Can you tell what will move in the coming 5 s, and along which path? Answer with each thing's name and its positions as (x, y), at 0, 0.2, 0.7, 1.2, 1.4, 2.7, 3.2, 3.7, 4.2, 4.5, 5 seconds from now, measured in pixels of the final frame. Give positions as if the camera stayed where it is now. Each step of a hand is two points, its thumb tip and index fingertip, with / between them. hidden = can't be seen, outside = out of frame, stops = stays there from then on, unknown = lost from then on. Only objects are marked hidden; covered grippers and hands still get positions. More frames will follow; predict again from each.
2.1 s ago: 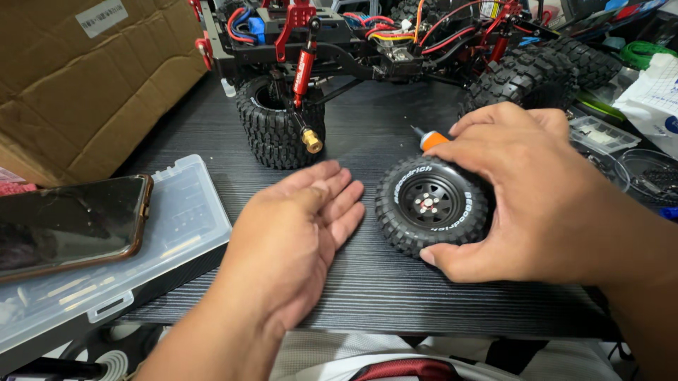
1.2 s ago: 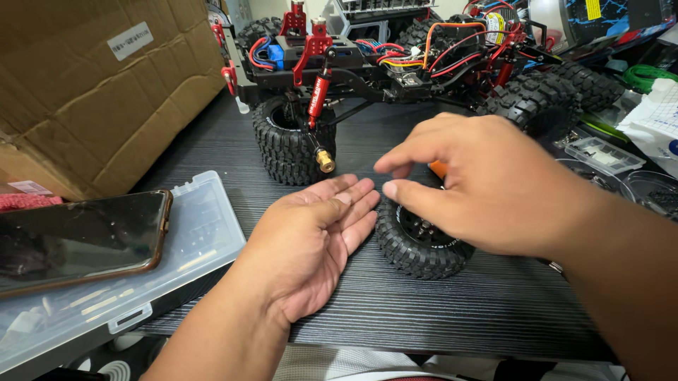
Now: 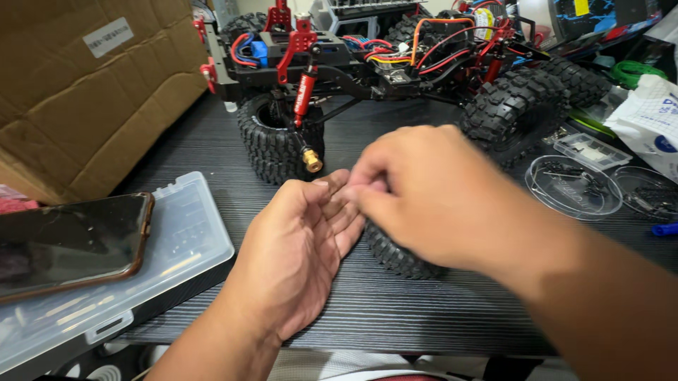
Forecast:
black RC wheel with white-lettered tire: (403, 252) (403, 252) (416, 229) (406, 212) (407, 212) (399, 225) (399, 225) (396, 228) (402, 228) (406, 226) (399, 230)
small silver hub nut: hidden (415, 222) (414, 228) (402, 209) (403, 210) (406, 223) stops
left hand: (318, 186)/(357, 176) (365, 202)/(359, 185) (445, 283)/(396, 187) (436, 250)/(380, 172) (442, 264)/(390, 171) (438, 274)/(394, 180) (439, 274)/(395, 181) (440, 278)/(404, 190) (439, 275)/(407, 199) (438, 276)/(397, 206) (442, 281)/(401, 215)
right hand: (355, 194)/(360, 184) (502, 156)/(506, 151) (550, 188)/(556, 185) (530, 214)/(540, 203) (482, 248)/(521, 215) (423, 222)/(430, 221) (415, 218)/(432, 210) (408, 228)/(424, 222) (418, 226)/(429, 209) (427, 220)/(431, 208) (405, 227)/(408, 216)

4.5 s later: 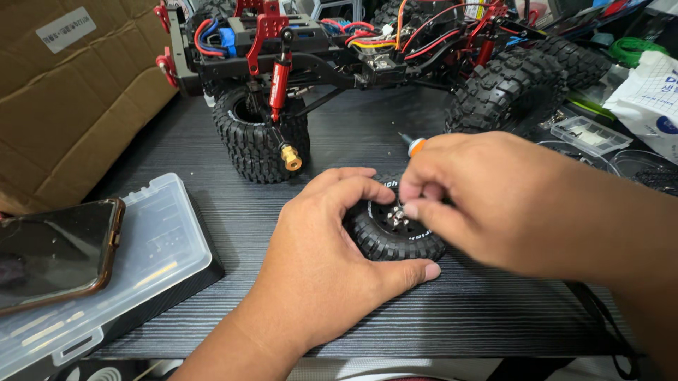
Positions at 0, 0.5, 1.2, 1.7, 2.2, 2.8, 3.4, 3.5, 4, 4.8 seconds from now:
black RC wheel with white-lettered tire: (394, 222) (386, 228) (399, 225) (406, 231) (408, 220) (397, 220) (391, 217) (390, 217) (379, 204) (385, 203)
small silver hub nut: (399, 215) (394, 217) (406, 195) (389, 192) (497, 146) (498, 182) stops
left hand: (429, 275)/(384, 201) (433, 280)/(387, 210) (438, 279)/(399, 204) (393, 207)/(397, 207) (450, 263)/(404, 196) (424, 268)/(386, 195) (423, 266)/(359, 167) (423, 268)/(358, 168) (404, 253)/(344, 148) (412, 258)/(372, 156)
right hand: (417, 214)/(422, 201) (394, 223)/(397, 210) (419, 202)/(427, 185) (394, 191)/(402, 197) (512, 138)/(514, 138) (504, 188)/(516, 184) (475, 228)/(493, 178) (470, 232)/(488, 184) (489, 226)/(515, 173) (471, 229)/(488, 197)

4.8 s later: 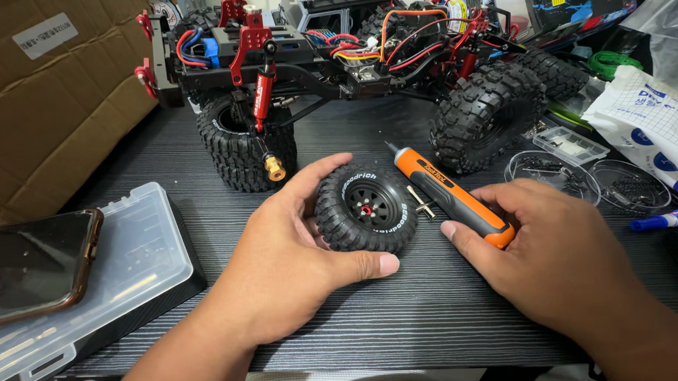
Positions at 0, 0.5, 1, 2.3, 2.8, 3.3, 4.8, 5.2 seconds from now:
black RC wheel with white-lettered tire: (366, 211) (363, 210) (359, 209) (360, 208) (361, 207) (356, 204) (338, 179) (341, 177)
orange electric screwdriver: (453, 197) (454, 192) (455, 195) (453, 196) (453, 196) (449, 192) (487, 208) (483, 206)
left hand: (391, 266)/(354, 163) (391, 263)/(355, 158) (384, 249)/(347, 159) (384, 250)/(349, 157) (383, 247)/(349, 163) (379, 244)/(343, 161) (365, 217)/(317, 161) (368, 219)/(311, 163)
right hand: (452, 235)/(470, 204) (459, 222)/(480, 209) (466, 219)/(481, 212) (458, 234)/(483, 207) (466, 206)/(486, 173) (439, 228)/(468, 186) (520, 189)/(487, 202) (499, 210)/(474, 217)

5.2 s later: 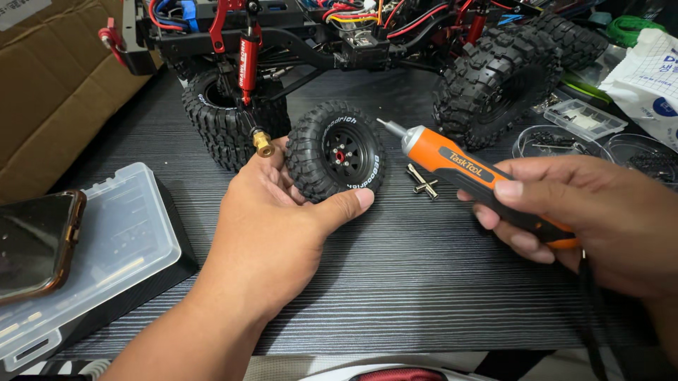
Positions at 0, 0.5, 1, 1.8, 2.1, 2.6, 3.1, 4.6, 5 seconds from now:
black RC wheel with white-lettered tire: (337, 153) (343, 163) (351, 170) (348, 168) (349, 167) (344, 161) (350, 167) (357, 171) (359, 171)
orange electric screwdriver: (487, 184) (477, 190) (534, 109) (539, 130) (561, 127) (543, 133) (530, 141) (538, 150) (541, 150)
left hand: (365, 197)/(305, 140) (366, 194)/(344, 162) (376, 200)/(363, 165) (375, 200)/(356, 160) (375, 198)/(352, 156) (376, 201)/(345, 150) (380, 210)/(353, 164) (384, 216)/(346, 153) (389, 213)/(349, 147)
right hand: (504, 188)/(478, 196) (500, 205)/(482, 185) (617, 126)/(595, 112) (574, 114)/(548, 123) (592, 117)/(564, 118) (554, 133)/(557, 99) (515, 141)/(486, 136) (527, 157)/(528, 125) (529, 153)/(511, 133)

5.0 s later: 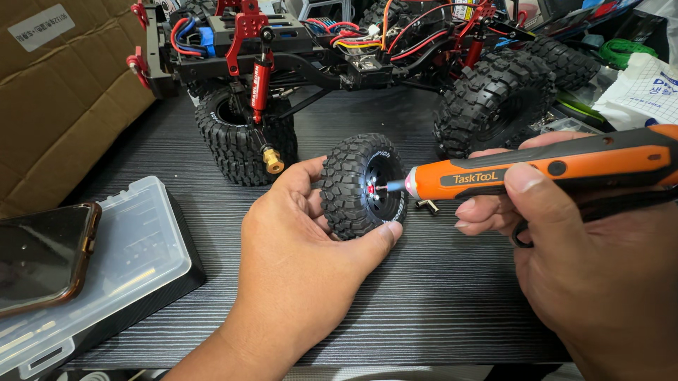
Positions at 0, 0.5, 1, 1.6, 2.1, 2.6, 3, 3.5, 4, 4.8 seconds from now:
orange electric screwdriver: (538, 167) (533, 166) (533, 168) (535, 166) (538, 167) (546, 167) (540, 164) (538, 161) (539, 167) (532, 147)
right hand: (526, 171)/(509, 151) (560, 164)/(533, 139) (554, 172)/(532, 142) (556, 166)/(533, 138) (559, 166)/(539, 139) (575, 163)/(550, 134) (564, 163)/(544, 135) (561, 161)/(532, 137) (555, 170)/(537, 140) (553, 146)/(526, 112)

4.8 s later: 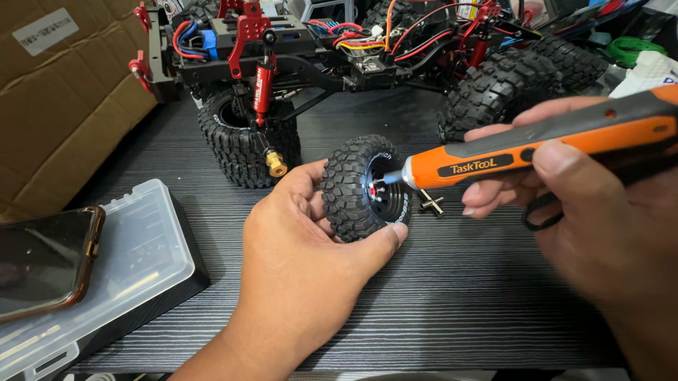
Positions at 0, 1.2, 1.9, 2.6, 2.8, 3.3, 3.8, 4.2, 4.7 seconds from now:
right hand: (556, 146)/(528, 112) (557, 155)/(540, 118) (570, 155)/(545, 119) (557, 153)/(529, 126) (559, 154)/(531, 134) (546, 163)/(522, 125) (550, 154)/(518, 125) (554, 159)/(517, 125) (558, 152)/(523, 129)

